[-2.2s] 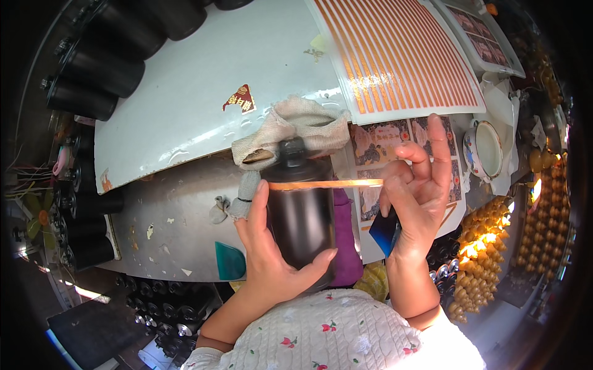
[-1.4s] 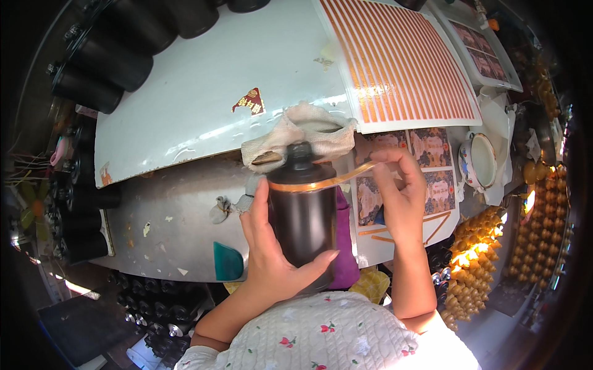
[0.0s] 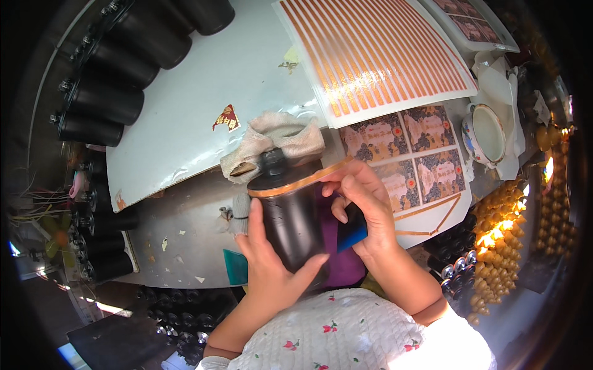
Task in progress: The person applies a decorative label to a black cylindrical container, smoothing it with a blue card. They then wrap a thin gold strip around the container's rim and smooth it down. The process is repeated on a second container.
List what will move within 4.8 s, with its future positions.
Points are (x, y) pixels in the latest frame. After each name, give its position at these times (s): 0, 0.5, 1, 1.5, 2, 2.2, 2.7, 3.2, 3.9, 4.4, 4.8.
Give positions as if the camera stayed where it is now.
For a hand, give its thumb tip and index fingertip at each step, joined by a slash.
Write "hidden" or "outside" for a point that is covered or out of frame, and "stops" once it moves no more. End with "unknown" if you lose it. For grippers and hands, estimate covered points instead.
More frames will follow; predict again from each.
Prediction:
black cylindrical bottle: (292, 222) (293, 223) (291, 221) (287, 224) (286, 226) (287, 227) (285, 226) stops
thin gold strip: (298, 185) (305, 213) (292, 188) (284, 192) (282, 193) (286, 193) (279, 194) stops
blue squeegee card: (351, 229) (346, 240) (350, 227) (344, 228) (338, 223) (340, 231) hidden hidden hidden hidden hidden
left hand: (324, 260)/(255, 204) (321, 254)/(248, 195) (320, 253)/(243, 197) (298, 262)/(240, 198) (312, 253)/(235, 196) (313, 254)/(233, 198) (305, 255)/(230, 199) (305, 258)/(227, 195) (303, 255)/(230, 197) stops
right hand: (342, 179)/(339, 176) (324, 217)/(343, 209) (345, 173)/(349, 170) (331, 173)/(328, 174) (319, 176)/(325, 174) (324, 184)/(332, 182) (310, 178)/(315, 176) (300, 225)/(282, 200) (303, 224)/(299, 184) (300, 227)/(287, 194) (299, 230)/(288, 195)

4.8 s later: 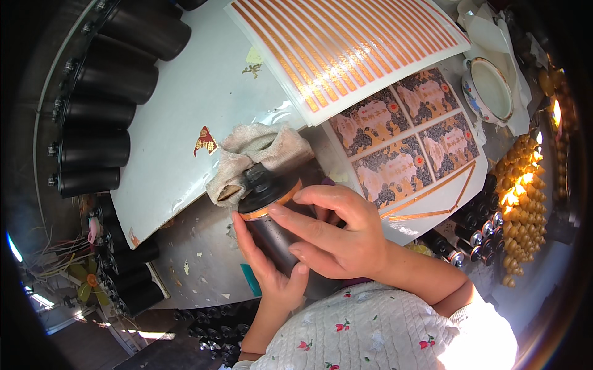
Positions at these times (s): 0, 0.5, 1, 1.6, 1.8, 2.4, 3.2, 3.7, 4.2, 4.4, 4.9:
black cylindrical bottle: (284, 238) (289, 233) (286, 240) (288, 228) (291, 231) (292, 228) (295, 236) (297, 243) (292, 233) (291, 233) (290, 227)
thin gold strip: (271, 207) (271, 207) (270, 210) (253, 203) (263, 198) (264, 192) (272, 200) (274, 205) (267, 200) (263, 199) (265, 191)
blue squeegee card: hidden hidden hidden (292, 193) (312, 185) (314, 184) (325, 180) (337, 183) (315, 179) (320, 183) (322, 182)
left hand: (310, 262)/(230, 214) (309, 261)/(232, 217) (307, 250)/(310, 194) (336, 267)/(338, 252) (337, 273)/(329, 256) (320, 277)/(269, 252) (296, 242)/(231, 206) (300, 245)/(315, 197) (342, 288)/(291, 245) (333, 295)/(265, 249) (321, 292)/(260, 231)
right hand: (301, 240)/(277, 211) (305, 236)/(302, 177) (330, 197)/(311, 162) (296, 200)/(291, 169) (314, 184)/(321, 153) (314, 186)/(321, 150) (323, 178)/(334, 147) (331, 185)/(338, 153) (316, 182)/(317, 151) (320, 186)/(328, 156) (321, 182)/(326, 153)

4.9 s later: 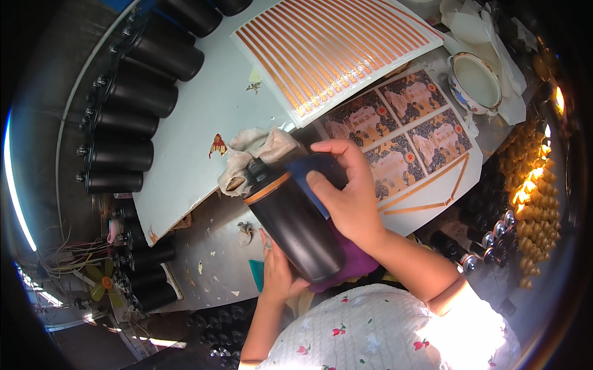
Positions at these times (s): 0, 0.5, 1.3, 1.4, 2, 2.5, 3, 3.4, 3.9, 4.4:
thin gold strip: (269, 189) (272, 187) (263, 182) (263, 180) (264, 178) (268, 177) (269, 177) (265, 177) (257, 194) (257, 194)
blue squeegee card: (313, 176) (329, 184) (407, 207) (428, 159) (424, 112) (441, 124) (477, 151) (418, 246) hidden hidden
ornate decorative label: (412, 96) (412, 96) (412, 96) (412, 96) (403, 94) (415, 88) (435, 107) (361, 228) (324, 301) (317, 288)
left hand: (322, 286)/(267, 228) (323, 244)/(249, 202) (329, 267)/(265, 231) (329, 267)/(266, 230) (323, 266)/(270, 229) (327, 267)/(273, 226) (330, 258)/(272, 227) (330, 256)/(267, 229) (340, 291)/(304, 268) (284, 289)/(279, 289)
right hand: (312, 175)/(315, 151) (331, 181)/(331, 157) (401, 171)/(386, 144) (435, 127)/(425, 106) (416, 92)/(435, 79) (444, 82)/(442, 78) (468, 98)/(459, 90) (398, 206)/(388, 205) (348, 293)/(312, 297) (342, 270)/(343, 258)

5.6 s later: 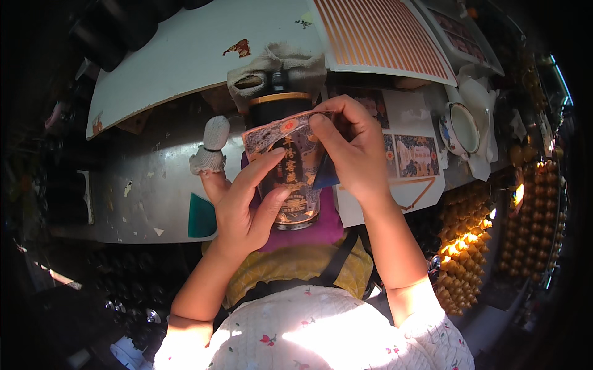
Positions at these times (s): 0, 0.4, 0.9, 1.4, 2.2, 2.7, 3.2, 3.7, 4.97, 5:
left hand: (289, 192)/(255, 139) (251, 133)/(250, 135) (241, 118)/(245, 128) (246, 134)/(247, 118) (282, 207)/(252, 144) (301, 194)/(241, 114) (309, 207)/(250, 116) (292, 184)/(250, 120) (285, 210)/(243, 129) (286, 207)/(243, 126)
right hand: (311, 118)/(314, 119) (308, 116)/(313, 120) (308, 109)/(314, 115) (315, 113)/(318, 117) (315, 192)/(321, 162) (299, 182)/(319, 106) (296, 191)/(319, 105) unknown

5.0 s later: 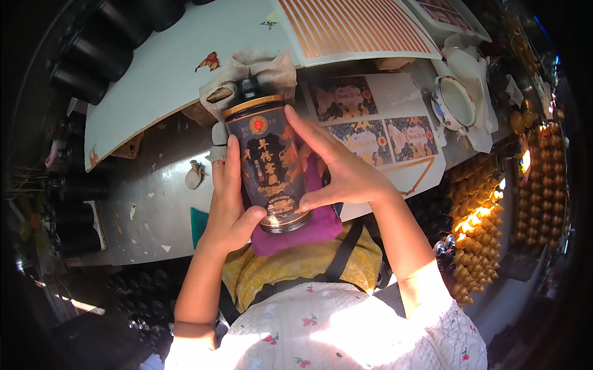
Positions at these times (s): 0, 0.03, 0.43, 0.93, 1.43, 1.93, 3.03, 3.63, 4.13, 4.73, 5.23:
blue squeegee card: hidden hidden hidden hidden hidden (314, 181) (304, 142) (267, 153) (259, 201) (297, 230) (289, 215)
ornate decorative label: (269, 165) (269, 166) (268, 164) (268, 163) (266, 162) (261, 167) (274, 164) (275, 166) (275, 151) (278, 164) (281, 159)
left hand: (276, 214)/(226, 139) (276, 210)/(225, 136) (278, 222)/(214, 143) (300, 223)/(233, 161) (299, 223)/(234, 162) (295, 228)/(232, 166) (284, 220)/(237, 167) (295, 217)/(247, 163) (297, 215)/(247, 164) (288, 217)/(245, 163) (283, 218)/(248, 172)
right hand: (302, 207)/(288, 108) (301, 206)/(287, 109) (294, 212)/(290, 116) (303, 225)/(286, 204) (291, 229)/(288, 217) (307, 184)/(326, 176) (292, 136)/(306, 126) (264, 156)/(259, 134) (279, 212)/(268, 204) (320, 237)/(311, 229) (312, 227)/(300, 220)

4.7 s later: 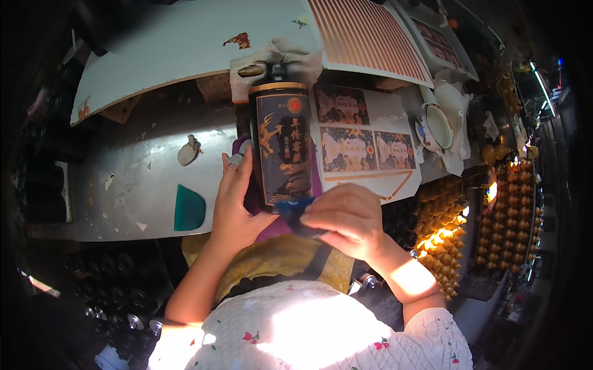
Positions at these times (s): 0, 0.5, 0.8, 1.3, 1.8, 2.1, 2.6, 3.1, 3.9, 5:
blue squeegee card: (298, 215) (295, 197) (306, 111) (367, 188) (387, 219) (400, 233) (395, 240) (383, 258) (343, 235) (345, 232)
thin gold strip: (389, 198) (389, 198) (389, 198) (382, 197) (376, 202) (382, 202) (392, 195) (364, 235) (315, 206) (322, 208)
left hand: (280, 206)/(249, 145) (276, 205)/(258, 151) (284, 205)/(238, 149) (284, 212)/(244, 146) (291, 210)/(237, 142) (291, 217)/(241, 142) (283, 208)/(244, 139) (321, 240)/(319, 231) (251, 212)/(245, 217) (305, 261)/(307, 241)
right hand: (317, 224)/(315, 213) (313, 212)/(309, 202) (291, 117)/(299, 100) (394, 199)/(391, 188) (400, 195)/(397, 197) (423, 209)/(419, 209) (410, 199)/(433, 191) (391, 223)/(450, 178) (357, 195)/(376, 180) (356, 193)/(373, 176)

